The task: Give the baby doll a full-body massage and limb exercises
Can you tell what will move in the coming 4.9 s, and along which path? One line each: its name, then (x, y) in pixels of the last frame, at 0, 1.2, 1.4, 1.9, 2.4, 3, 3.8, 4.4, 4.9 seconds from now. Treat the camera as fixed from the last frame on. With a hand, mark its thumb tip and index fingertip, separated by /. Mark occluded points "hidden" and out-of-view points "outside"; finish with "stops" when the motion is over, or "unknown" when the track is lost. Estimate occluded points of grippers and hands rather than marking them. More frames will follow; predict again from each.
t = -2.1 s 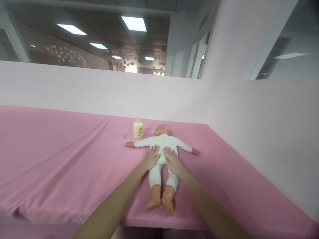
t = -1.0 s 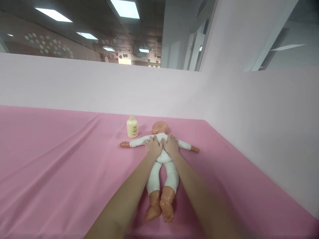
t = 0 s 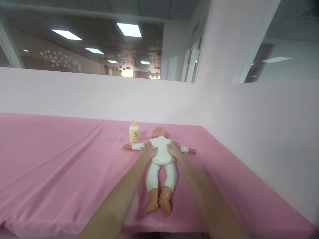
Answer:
left hand: (156, 147)/(150, 142) (162, 162)/(163, 160) (163, 168)/(164, 164) (162, 161)/(162, 163) (161, 158)/(162, 159) (160, 148)/(161, 149) (161, 146)/(161, 150) (162, 152)/(160, 151) (155, 161)/(159, 156)
right hand: (169, 145)/(171, 142) (166, 162)/(163, 157) (169, 163)/(165, 162) unknown

